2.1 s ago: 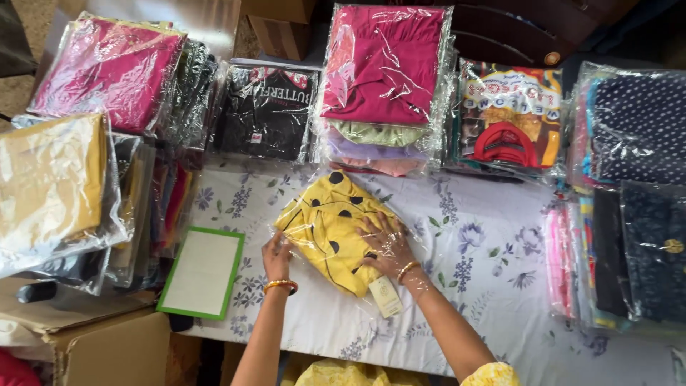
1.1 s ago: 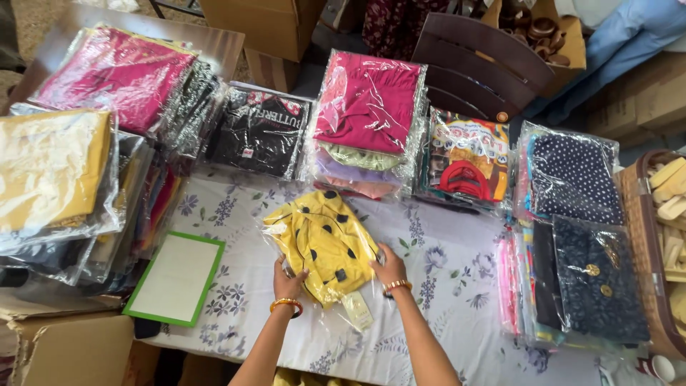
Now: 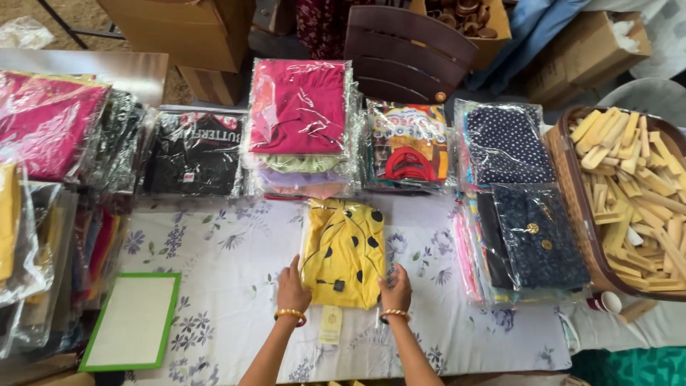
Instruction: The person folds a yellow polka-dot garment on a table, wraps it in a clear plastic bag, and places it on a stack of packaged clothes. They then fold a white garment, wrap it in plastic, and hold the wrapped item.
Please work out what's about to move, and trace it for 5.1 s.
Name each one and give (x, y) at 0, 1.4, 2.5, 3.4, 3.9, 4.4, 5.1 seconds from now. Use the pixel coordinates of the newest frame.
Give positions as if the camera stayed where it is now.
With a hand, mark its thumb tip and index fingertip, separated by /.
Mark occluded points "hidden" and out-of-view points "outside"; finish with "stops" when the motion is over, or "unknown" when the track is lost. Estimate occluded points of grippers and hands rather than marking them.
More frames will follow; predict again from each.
left hand: (310, 292)/(297, 260) (337, 259)/(330, 232) (369, 271)/(367, 246) (369, 238)/(368, 216) (369, 230)/(368, 213) (368, 251)/(362, 231) (294, 306)/(279, 293)
right hand: (379, 279)/(397, 265) (360, 252)/(370, 231) (359, 320)/(362, 318) (353, 329)/(356, 326) (357, 323)/(359, 320) (363, 320)/(366, 318) (377, 307)/(384, 289)

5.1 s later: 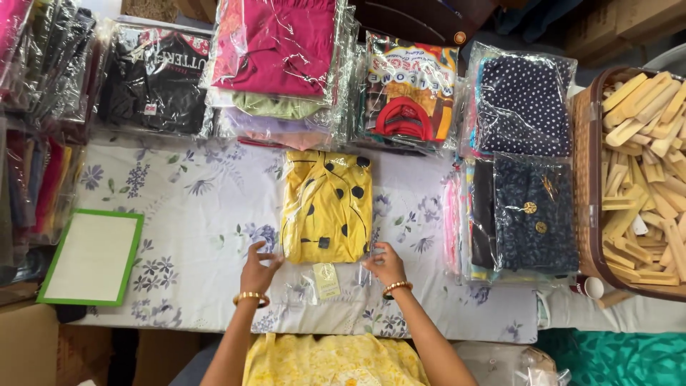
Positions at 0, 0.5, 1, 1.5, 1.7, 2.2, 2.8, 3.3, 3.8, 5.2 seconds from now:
left hand: (276, 256)/(261, 241) (284, 270)/(280, 238) (305, 281)/(312, 277) (299, 288)/(312, 282) (300, 286)/(307, 283) (299, 287)/(309, 284) (297, 292)/(313, 287) (313, 301)/(319, 286) (309, 297)/(313, 281) (295, 289)/(299, 263)
right hand: (364, 264)/(374, 246) (367, 271)/(378, 242) (324, 329)/(321, 320) (322, 303)/(323, 291) (322, 325)/(316, 325) (330, 302)/(331, 279) (315, 270)/(325, 253) (327, 256)/(343, 244) (326, 259)/(328, 237) (330, 282)/(323, 268)

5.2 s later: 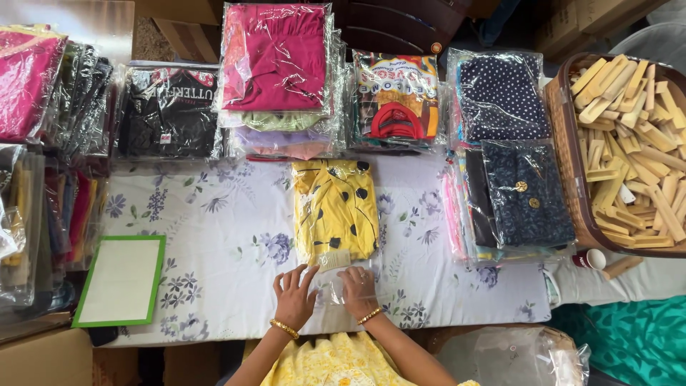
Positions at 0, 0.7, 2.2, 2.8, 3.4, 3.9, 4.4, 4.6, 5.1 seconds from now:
yellow polka-dot garment in clear plastic bag: (334, 213) (333, 212) (335, 212) (336, 208) (335, 212) (336, 218) (331, 227) (303, 245) (150, 159)
left hand: (315, 292)/(316, 265) (313, 291)/(314, 265) (305, 272)/(287, 247) (296, 264)/(299, 238) (285, 267)/(285, 253) (300, 248)/(285, 237) (302, 254)/(288, 244) (277, 280)/(264, 268) (151, 212)/(133, 204)
right hand: (346, 285)/(338, 273) (345, 291)/(338, 261) (383, 263)/(393, 249) (379, 257)/(382, 243) (384, 262)/(386, 250) (368, 250)/(373, 239) (363, 248)/(365, 237) (338, 263)/(340, 252) (216, 186)/(212, 170)

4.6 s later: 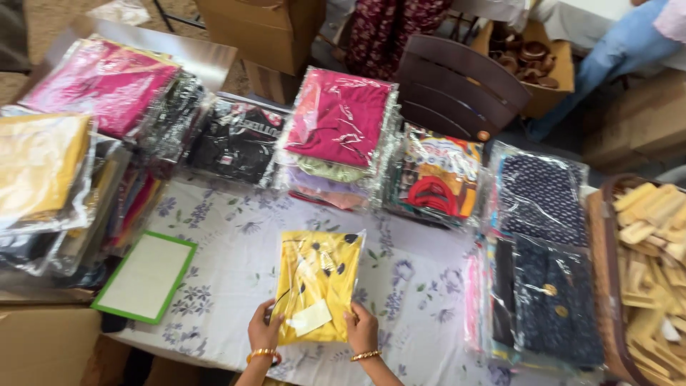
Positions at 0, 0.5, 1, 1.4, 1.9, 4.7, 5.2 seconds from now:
yellow polka-dot garment in clear plastic bag: (317, 286) (218, 174) (252, 139) (251, 140) (247, 127) stops
left hand: (283, 315)/(274, 300) (197, 218)/(186, 207) (220, 152)/(217, 140) (241, 159)/(236, 137) (270, 233)/(265, 206) unknown
right hand: (345, 314)/(350, 304) (260, 209)/(261, 195) (261, 219)/(265, 187) (301, 290)/(320, 261) (296, 288)/(313, 253) (385, 316)/(384, 303) (380, 323)/(377, 313)

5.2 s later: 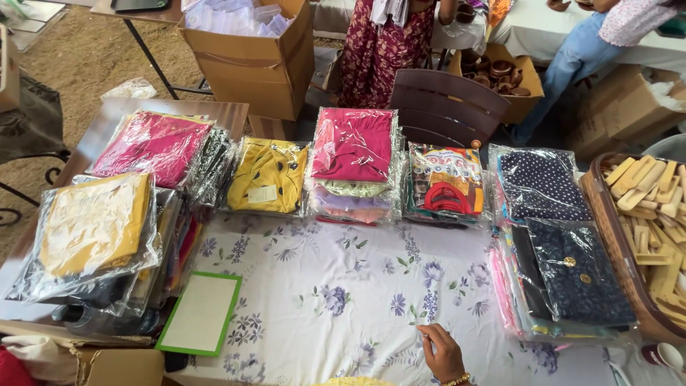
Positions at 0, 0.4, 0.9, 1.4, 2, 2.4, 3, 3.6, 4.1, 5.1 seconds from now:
white trousers: hidden hidden (408, 322) (407, 292) (372, 298) (376, 297) (362, 297) (365, 304) (346, 302) (338, 304)
right hand: (426, 337)/(421, 327) (422, 334)/(417, 324) (425, 323)/(439, 292) (445, 292)/(430, 287) (440, 350)/(441, 321) (483, 295)/(484, 289) (457, 308)/(465, 300) (469, 310)/(478, 304) (410, 308)/(414, 291) (382, 331)/(389, 303)

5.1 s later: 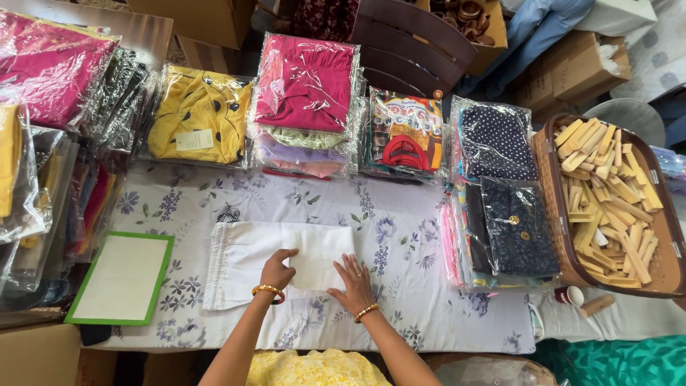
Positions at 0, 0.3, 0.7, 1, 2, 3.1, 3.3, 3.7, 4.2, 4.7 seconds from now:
white trousers: (281, 262) (278, 259) (281, 262) (280, 262) (282, 257) (257, 258) (279, 254) (318, 247) stops
left hand: (291, 269)/(297, 250) (304, 268)/(306, 245) (311, 279)/(310, 251) (305, 271)/(301, 243) (232, 259)/(232, 249) (239, 249)/(238, 247) (261, 246)/(262, 241) (289, 256)/(277, 238) (315, 264)/(314, 237) (344, 264)/(346, 239)
right hand: (327, 289)/(335, 261) (316, 274)/(322, 249) (327, 263)/(337, 238) (326, 262)/(336, 236) (332, 260)/(340, 248) (285, 273)/(296, 249) (309, 265)/(316, 243) (341, 285)/(337, 273) (326, 284)/(332, 258) (320, 301)/(328, 271)

